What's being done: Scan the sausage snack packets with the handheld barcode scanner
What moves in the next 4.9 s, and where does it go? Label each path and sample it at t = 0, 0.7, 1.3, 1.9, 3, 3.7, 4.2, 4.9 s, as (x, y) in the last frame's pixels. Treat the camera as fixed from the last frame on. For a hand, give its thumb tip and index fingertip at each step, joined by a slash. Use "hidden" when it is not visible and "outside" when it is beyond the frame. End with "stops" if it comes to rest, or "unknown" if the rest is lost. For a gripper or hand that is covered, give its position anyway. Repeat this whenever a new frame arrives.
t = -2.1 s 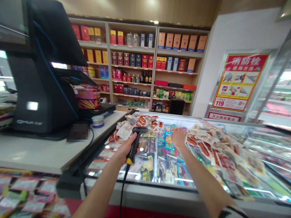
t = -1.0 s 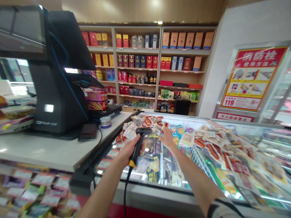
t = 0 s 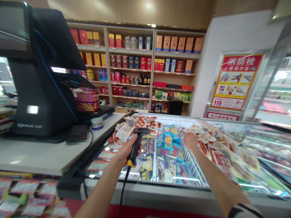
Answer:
black and yellow barcode scanner: (136, 144) (131, 144) (141, 145) (142, 143) (140, 144) (144, 144) (142, 142) (113, 143)
red sausage snack packet: hidden (150, 132) (162, 135) (180, 130) (184, 141) stops
red sausage snack packet: hidden hidden hidden hidden (158, 130) (162, 134) (176, 131) (188, 135)
left hand: (138, 135)/(142, 141) (132, 136)/(136, 143) (142, 137)/(145, 144) (143, 135)/(147, 142) (141, 135)/(144, 141) (144, 135)/(148, 142) (143, 133)/(147, 139) (114, 135)/(120, 138)
right hand: (183, 138)/(185, 136) (151, 135)/(152, 131) (163, 138)/(164, 134) (181, 134)/(183, 131) (159, 131)/(160, 132) (166, 138)/(165, 133) (179, 135)/(180, 131) (134, 136)/(136, 133)

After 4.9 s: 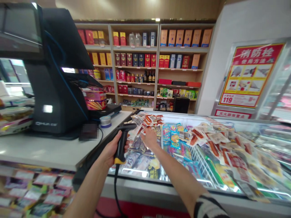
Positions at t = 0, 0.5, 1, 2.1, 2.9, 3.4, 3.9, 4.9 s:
black and yellow barcode scanner: (122, 142) (108, 145) hidden (147, 147) (157, 145) (142, 144) (137, 145) (159, 146)
red sausage snack packet: hidden hidden (138, 142) (172, 133) (185, 131) (210, 137) stops
white-backed sausage packet: hidden hidden hidden hidden hidden hidden (156, 133) (176, 133)
left hand: (123, 133)/(129, 137) (108, 136)/(115, 140) unknown
right hand: (142, 134)/(144, 131) (120, 136)/(120, 133) (139, 142)/(135, 141) (175, 136)/(176, 132) (188, 136)/(189, 133) (181, 134)/(182, 129) (157, 137)/(160, 129) (178, 139)/(180, 131)

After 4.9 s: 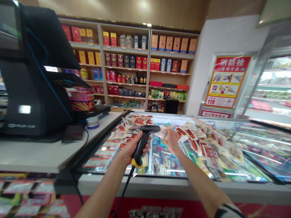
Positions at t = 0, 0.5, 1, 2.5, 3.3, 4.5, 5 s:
black and yellow barcode scanner: (143, 142) (142, 141) (136, 139) (133, 147) (140, 145) (140, 144) (136, 144)
white-backed sausage packet: (162, 131) (166, 130) (182, 128) (190, 134) stops
red sausage snack packet: hidden hidden hidden (159, 135) (165, 133) (178, 138) (178, 138)
left hand: (143, 134)/(150, 140) (143, 131)/(150, 138) (136, 130)/(143, 136) (134, 137)/(140, 143) (141, 135)/(148, 141) (140, 134)/(146, 140) (136, 135)/(142, 141)
right hand: (164, 138)/(166, 130) (168, 136)/(171, 130) (181, 132)/(185, 127) (163, 140)/(165, 139) (166, 137)/(167, 134) (163, 130)/(162, 129) (154, 136)/(155, 134)

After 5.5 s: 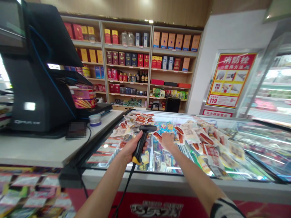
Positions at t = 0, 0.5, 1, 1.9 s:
black and yellow barcode scanner: (142, 142) (144, 142) (147, 139) (146, 138)
red sausage snack packet: (158, 136) (165, 130) (169, 129) (178, 126)
left hand: (143, 132)/(149, 138) (145, 132)/(152, 139) (147, 129)/(154, 135) (146, 129)/(152, 134)
right hand: (158, 137)/(163, 138) (167, 132)/(170, 133) (170, 132)/(173, 132) (179, 129)/(183, 129)

